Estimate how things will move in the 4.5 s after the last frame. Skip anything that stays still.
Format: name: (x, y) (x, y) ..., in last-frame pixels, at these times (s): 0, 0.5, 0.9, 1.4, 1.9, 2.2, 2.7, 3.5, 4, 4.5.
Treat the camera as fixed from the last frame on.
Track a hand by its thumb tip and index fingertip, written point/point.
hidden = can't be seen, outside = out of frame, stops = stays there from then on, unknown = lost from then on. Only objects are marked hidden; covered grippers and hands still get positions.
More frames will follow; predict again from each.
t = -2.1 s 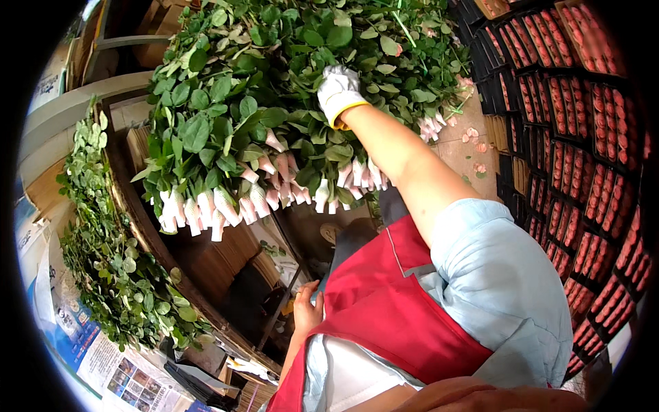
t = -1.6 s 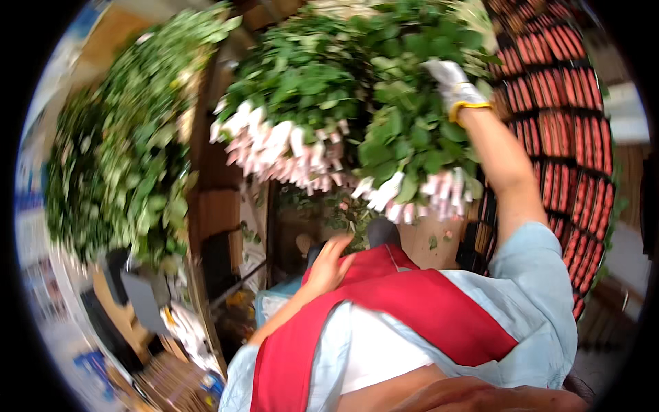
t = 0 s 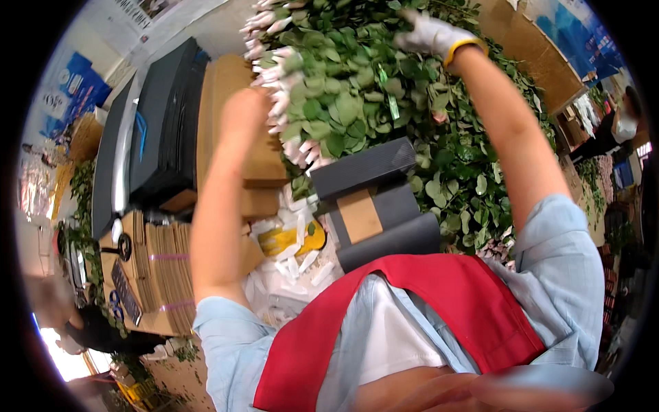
large bundle of net-capped roses: (345, 98) (369, 88) stops
large bundle of net-capped roses: (503, 326) (503, 326) (503, 326) (503, 326) (503, 326) (485, 305) (485, 321) (577, 335) (577, 268) outside
pink rose without a net: (440, 115) (440, 115) (483, 117) (549, 355) hidden hidden hidden hidden hidden hidden
curled black corrugated wrapper: (376, 208) (376, 208) (368, 211) (368, 218) (374, 221) stops
small brown cardboard piece: (359, 215) (359, 215) (352, 215) (351, 209) hidden hidden hidden hidden (378, 306) hidden
left hand: (270, 112)/(269, 96) (322, 152)/(319, 152) (385, 261)/(372, 237) (363, 252)/(351, 235) (459, 304)/(460, 303) (397, 323)/(405, 316) (399, 314)/(405, 308) (548, 383)/(568, 358) (600, 228)/(622, 133) outside
right hand: (399, 40)/(404, 14) (475, 49)/(478, 40) (483, 81)/(482, 86) (569, 346)/(570, 343) (478, 339)/(477, 336) (494, 296)/(495, 292) (505, 310)/(501, 309) unknown

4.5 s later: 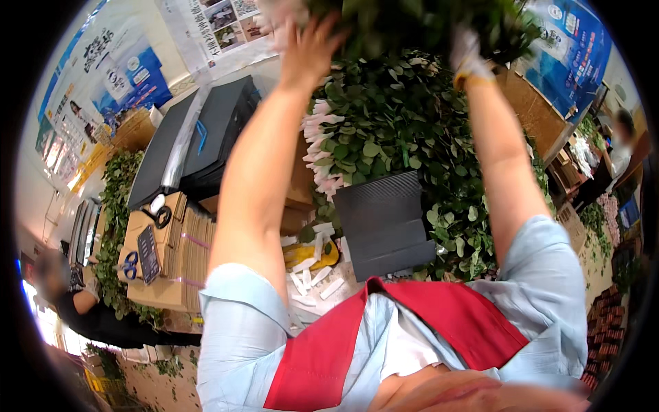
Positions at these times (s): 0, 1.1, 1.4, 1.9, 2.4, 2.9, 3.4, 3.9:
large bundle of net-capped roses: (402, 21) (378, 93) stops
small brown cardboard piece: hidden hidden (368, 232) (371, 237) (371, 248) (372, 247) (371, 238) (379, 235)
pink paw-shaped cutter: hidden hidden hidden hidden hidden hidden (291, 232) (427, 152)
left hand: (327, 44)/(344, 25) (341, 228)/(356, 236) (374, 283)/(371, 280) (372, 261)/(376, 246) (315, 283)/(310, 280) (321, 261)/(319, 254) (294, 237)/(294, 228) (373, 238)/(380, 228)
right hand: (439, 47)/(442, 26) (433, 148)/(430, 147) (405, 211)/(389, 202) (408, 233)/(390, 224) (392, 250)/(369, 227) (391, 248)/(369, 227) (393, 236)/(377, 227) (424, 157)/(424, 154)

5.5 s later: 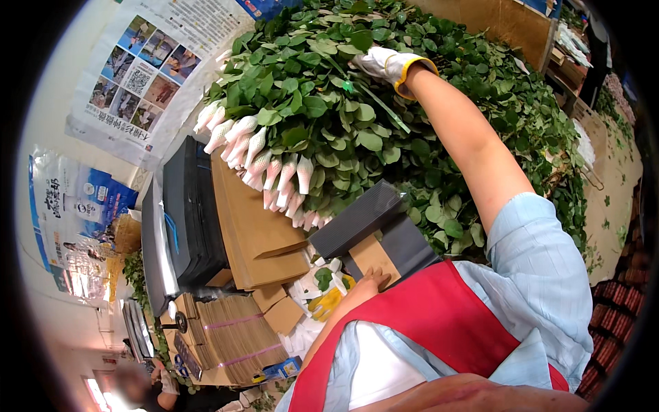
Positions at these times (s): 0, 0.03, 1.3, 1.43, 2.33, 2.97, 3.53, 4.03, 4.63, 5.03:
green plastic ribbon: (373, 98) (373, 98) (499, 104) (517, 134) hidden hidden hidden hidden hidden hidden
pair of pink roses: hidden hidden hidden hidden hidden hidden (276, 224) (403, 250) (404, 245) (397, 252)
left hand: (391, 293)/(389, 274) (391, 293)/(389, 273) (403, 289)/(392, 273) (402, 286)/(389, 271) (378, 278)/(379, 272) (380, 274)/(383, 268) (373, 273)/(376, 267) (375, 283)/(378, 257) (371, 276)/(378, 262) (373, 282)/(378, 270)
right hand: (354, 66)/(365, 70) (356, 64)/(367, 69) (606, 158)/(600, 154) (634, 213)/(632, 213) (462, 189)/(451, 166) (330, 69)/(322, 61) (331, 172)/(329, 168) (442, 235)/(441, 227) (447, 242)/(443, 236) (457, 208)/(450, 201)

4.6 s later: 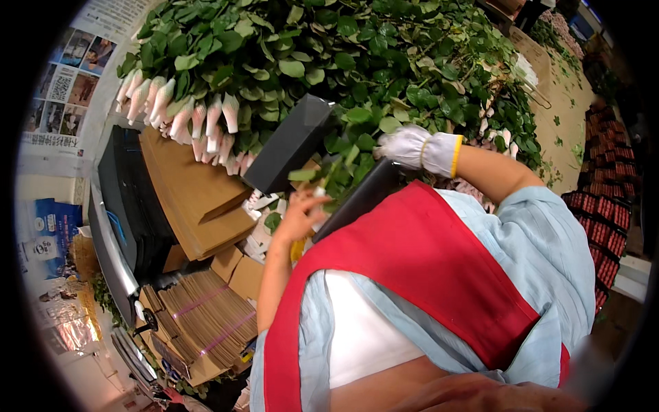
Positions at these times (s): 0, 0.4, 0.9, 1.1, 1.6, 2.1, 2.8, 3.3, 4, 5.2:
pair of pink roses: (345, 170) (340, 181) (349, 184) (346, 183) (344, 181) (344, 184) (342, 188) (340, 191) hidden (339, 196)
single pink rose: hidden hidden hidden hidden (220, 186) (196, 84) (265, 191) (326, 182) hidden (323, 178)
single pink rose: hidden hidden hidden hidden hidden hidden hidden hidden (292, 202) (309, 176)
left hand: (320, 212)/(323, 196) (324, 219)/(326, 204) (333, 222)/(324, 197) (332, 221)/(324, 199) (329, 214)/(321, 196) (335, 218)/(319, 196) (319, 213)/(313, 198) (331, 219)/(324, 205) (321, 207)/(312, 192) (317, 196)/(309, 186)
right hand: (391, 156)/(384, 152) (392, 119)/(383, 115) (239, 25)/(228, 22) (205, 29)/(210, 27) (244, 119)/(244, 112) (260, 24)/(247, 18) (290, 122)/(301, 116) (328, 88)/(316, 90) (325, 152)/(330, 145) (353, 8)/(344, 2)

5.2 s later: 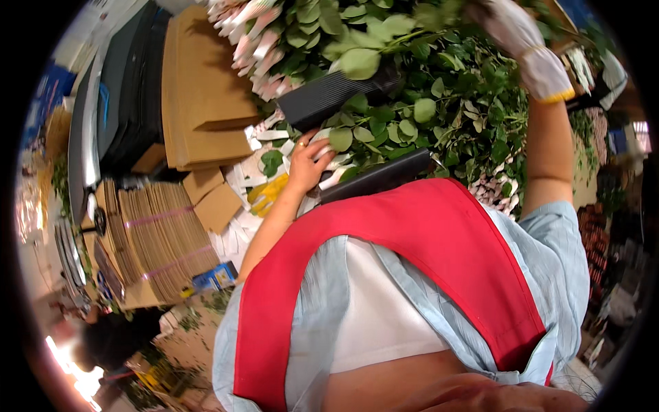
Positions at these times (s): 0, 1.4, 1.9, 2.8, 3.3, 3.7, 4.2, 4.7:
pair of pink roses: (355, 163) (341, 170) (341, 170) (341, 171) (341, 171) (345, 176) stops
single pink rose: (345, 139) (339, 148) (339, 149) (335, 150) (332, 150) (335, 154) stops
single pink rose: (335, 131) (329, 137) (325, 136) (314, 133) stops
single pink rose: (386, 43) (360, 128) (359, 162) (357, 157) (359, 155) (354, 157) (320, 131) (331, 140)
left hand: (331, 154)/(328, 140) (341, 154)/(340, 142) (323, 138)/(320, 146) (346, 176)/(333, 164) (340, 189)/(339, 159) (337, 175)/(336, 161) (340, 161)/(336, 140) (339, 163)/(334, 136)
right hand: (469, 13)/(464, 3) (384, 125)/(374, 118) (372, 157)/(357, 149) (370, 154)/(357, 146) (379, 140)/(364, 139) (373, 144)/(349, 143) (354, 123)/(341, 112) (351, 128)/(340, 120)

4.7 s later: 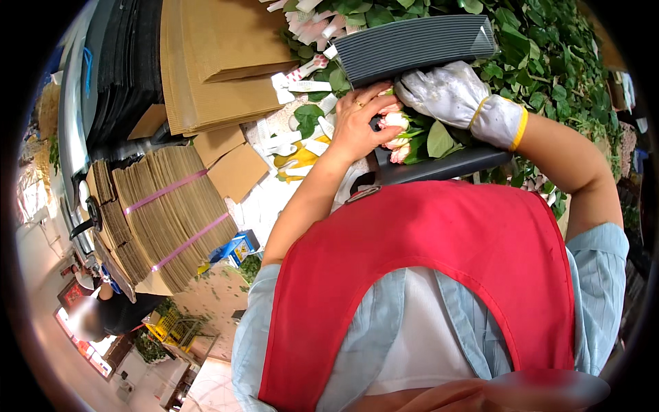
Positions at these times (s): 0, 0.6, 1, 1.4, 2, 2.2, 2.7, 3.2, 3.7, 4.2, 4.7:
curled black corrugated wrapper: (424, 98) (424, 98) (424, 98) (424, 98) (424, 98) (424, 98) (418, 85) (411, 74) (405, 90) (428, 80) (416, 71)
pair of pink roses: (402, 147) (404, 144) (408, 146) (401, 142) (402, 137) (401, 133) hidden hidden hidden hidden hidden
black corrugated sheet: hidden hidden hidden hidden hidden hidden (420, 85) (398, 136) (414, 149) (428, 161) (428, 161)
small brown cardboard piece: (238, 172) (238, 172) (238, 172) (238, 172) (238, 172) (238, 172) (238, 172) (238, 172) (238, 172) (407, 118) (414, 120)
left hand: (396, 131)/(394, 98) (404, 143)/(401, 111) (405, 146)/(399, 115) (403, 145)/(396, 111) (401, 139)/(390, 106) (398, 137)/(388, 103) (379, 118)/(376, 103) (376, 88)/(367, 82) (373, 123)/(368, 114) (361, 84)/(355, 80) (364, 89)/(360, 88)
right hand: (421, 93)/(408, 81) (422, 121)/(426, 114) (433, 146)/(442, 142) (416, 152)/(429, 148) (472, 120)/(449, 77) (523, 185)/(530, 185) (422, 152)/(397, 120) (415, 139)/(387, 101) (267, 177)/(259, 166) (422, 122)/(432, 124) (433, 120)/(435, 115)

